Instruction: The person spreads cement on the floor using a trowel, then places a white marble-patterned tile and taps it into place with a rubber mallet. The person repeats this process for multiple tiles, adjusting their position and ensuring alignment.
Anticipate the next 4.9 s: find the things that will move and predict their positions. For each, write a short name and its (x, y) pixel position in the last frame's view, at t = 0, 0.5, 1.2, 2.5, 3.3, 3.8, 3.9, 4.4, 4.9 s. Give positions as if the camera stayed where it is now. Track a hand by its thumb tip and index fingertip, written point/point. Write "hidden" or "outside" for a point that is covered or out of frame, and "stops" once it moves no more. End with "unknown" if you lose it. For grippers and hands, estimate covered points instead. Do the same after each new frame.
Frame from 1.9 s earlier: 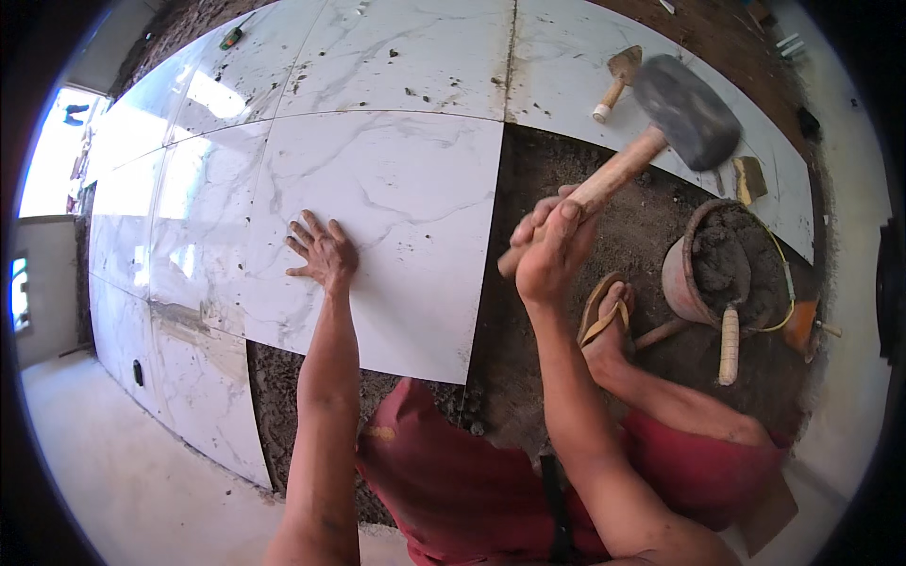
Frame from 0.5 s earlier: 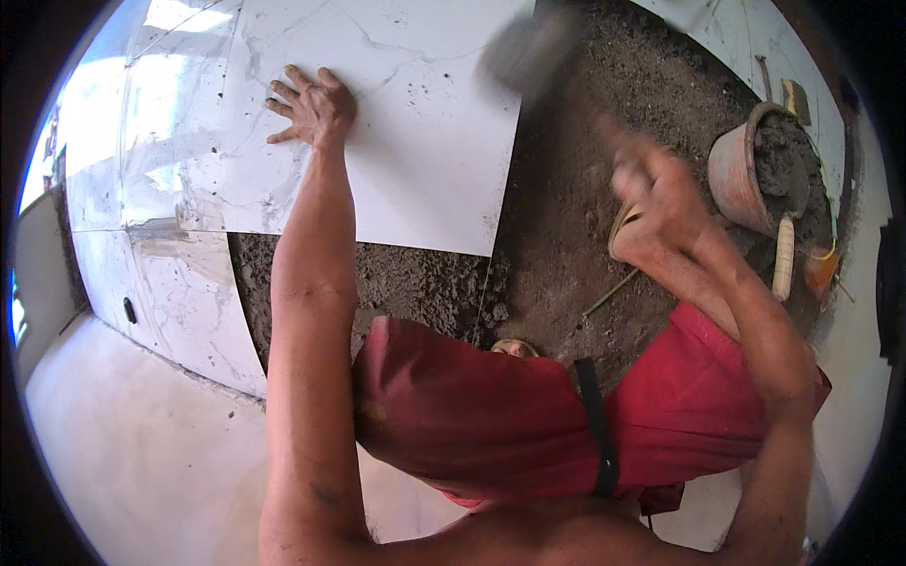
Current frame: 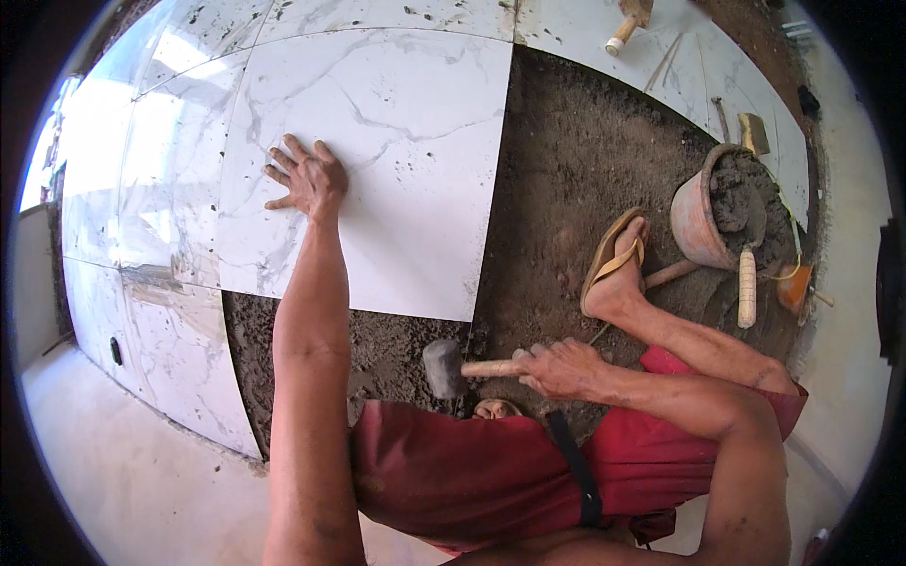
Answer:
rubber mallet with wooden handle: (471, 369) (417, 167) (397, 98) (290, 100) outside (280, 175) (195, 127) outside (340, 73)
left hand: (317, 144)/(285, 139) (326, 147)/(288, 139) (347, 153)/(298, 127) (291, 199)/(256, 199) (255, 236)/(226, 248) (258, 227)/(228, 238) (253, 234)/(224, 245) (321, 270)/(269, 261) (326, 261)/(271, 259)
right hand: (528, 380)/(528, 358) (488, 258)/(488, 234) (435, 168)/(449, 163) (349, 172)/(366, 173) (252, 201)/(260, 155) (342, 205)/(362, 191) (294, 188)/(322, 183) (291, 68)/(301, 88) (376, 160)/(385, 176)

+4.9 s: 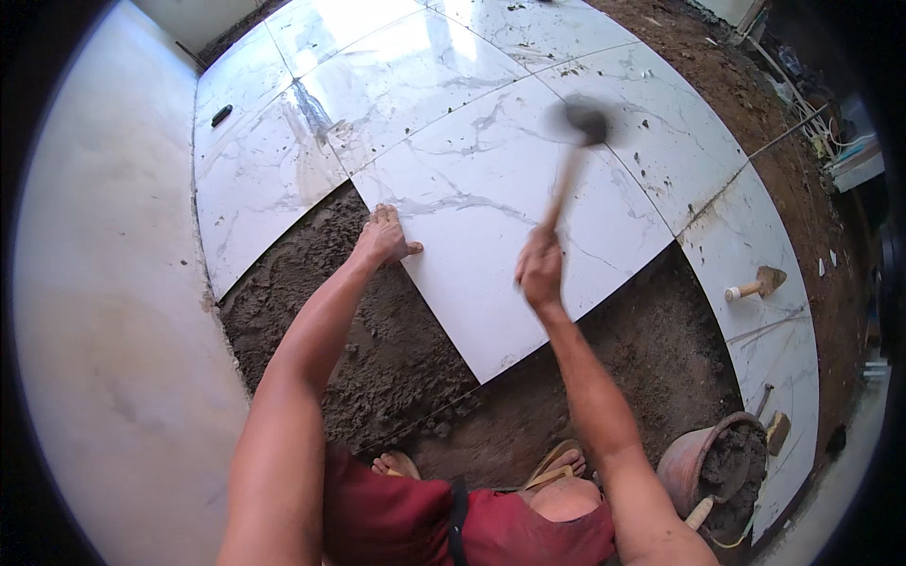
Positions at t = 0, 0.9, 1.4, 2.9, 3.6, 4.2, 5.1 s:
rubber mallet with wooden handle: (575, 153) (431, 174) (423, 117) (592, 305) (499, 66) (799, 86) (733, 254)
right hand: (541, 221)/(532, 236) (461, 251)/(478, 239) (458, 234)/(469, 231) (543, 392)/(533, 377) (511, 179)/(484, 197) (745, 132)/(696, 115) (620, 315)/(597, 300)

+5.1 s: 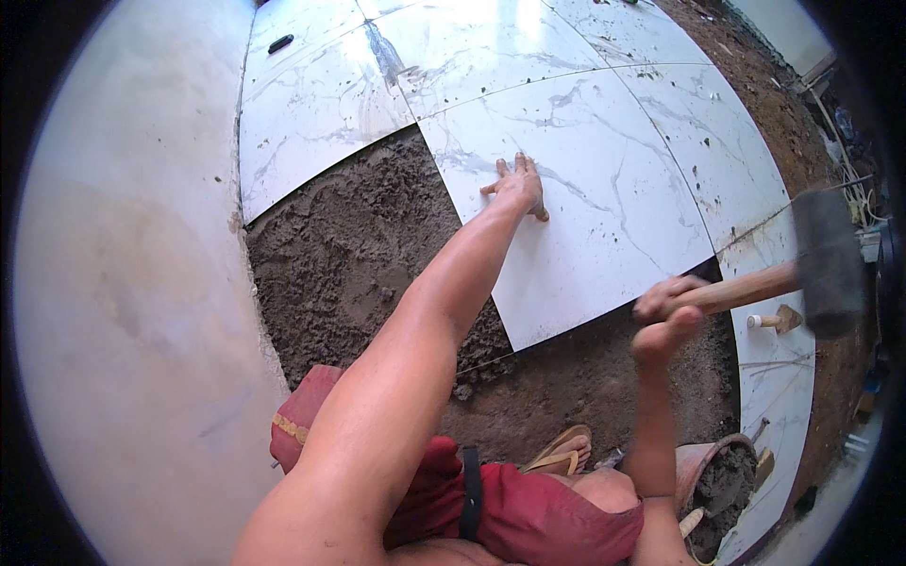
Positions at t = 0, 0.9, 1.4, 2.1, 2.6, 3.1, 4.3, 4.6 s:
rubber mallet with wooden handle: (786, 277) (814, 245) (819, 341) (717, 304) (718, 303) (713, 352) (623, 139) (674, 118)
left hand: (546, 221)/(526, 159) (526, 219)/(504, 161) (507, 203)/(488, 151) (602, 298)/(620, 265) (610, 297)/(629, 266) (569, 227)/(547, 184) (485, 131)/(454, 108) (468, 130)/(439, 111)
right hand: (684, 307)/(660, 290) (735, 256)/(695, 230) (769, 323)/(751, 307) (701, 306)/(683, 292) (700, 314)/(682, 308) (703, 352)/(705, 335) (581, 197)/(591, 180) (628, 189)/(640, 169)

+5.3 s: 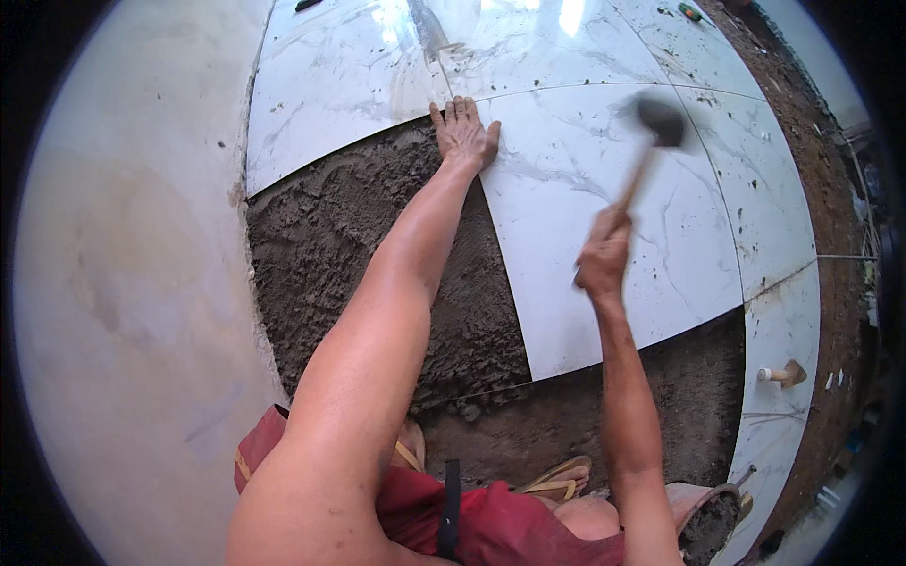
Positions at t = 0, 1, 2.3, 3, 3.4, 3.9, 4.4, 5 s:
rubber mallet with wooden handle: (644, 156) (677, 503) (563, 491) (718, 433) (736, 428) (750, 392) (748, 384) (751, 415)
right hand: (603, 208)/(603, 209) (759, 479)/(730, 420) (568, 523)/(565, 515) (720, 444)/(727, 443) (744, 429)/(745, 426) (757, 399)/(753, 396) (755, 389)/(758, 387) (760, 408)/(764, 403)

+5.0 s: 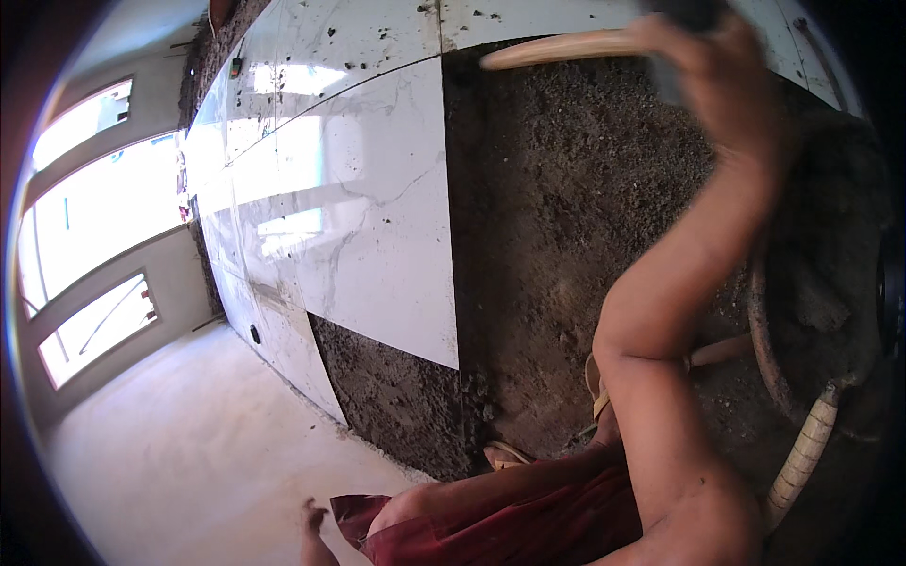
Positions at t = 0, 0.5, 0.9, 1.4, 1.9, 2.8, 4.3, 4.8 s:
rubber mallet with wooden handle: (630, 45) (557, 53) (556, 53) (547, 45) (635, 47) (542, 68) (156, 414) (148, 404)
left hand: (325, 497)/(314, 481) (323, 481)/(318, 474) (312, 473)/(311, 470) (313, 466)/(314, 463) (336, 496)/(330, 482) (320, 465)/(323, 470) (140, 436)/(125, 409) (135, 433)/(126, 416)
right hand: (598, 29)/(610, 1) (570, 23)/outside (566, 21)/(603, 0) (547, 26)/outside (577, 57)/(594, 9) (563, 35)/(595, 12) (484, 389)/(503, 380) (515, 420)/(551, 388)

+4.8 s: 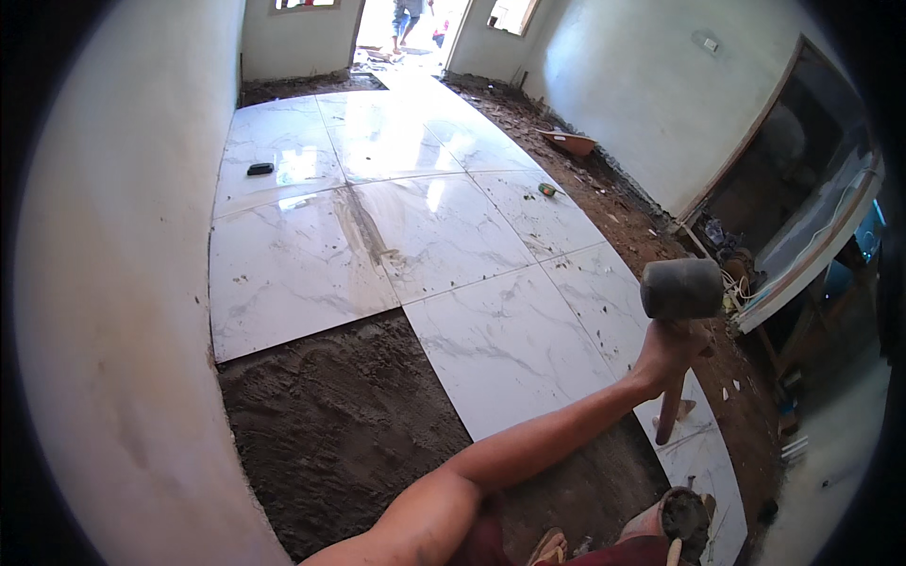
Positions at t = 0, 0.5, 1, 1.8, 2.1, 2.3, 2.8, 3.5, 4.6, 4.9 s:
rubber mallet with wooden handle: (678, 323) (715, 350) (588, 406) (557, 384) (570, 370) (563, 393) (581, 367) (578, 360) (635, 356) (653, 340)
left hand: (705, 333)/(703, 322) (728, 354)/(728, 335) (626, 365)/(622, 351) (477, 521)/(470, 514) (481, 444)/(478, 427) (493, 401)/(488, 365) (525, 398)/(520, 356) (526, 392)/(523, 354) (465, 408)/(436, 399) (480, 417)/(448, 407)
right hand: (644, 491)/(642, 491) (608, 488)/(603, 485) (591, 498)/(595, 478) (553, 425)/(555, 423) (564, 425)/(564, 415) (568, 442)/(565, 438) (581, 405)/(587, 403) (576, 401)/(577, 402) (623, 374)/(617, 366) (636, 360)/(634, 349)

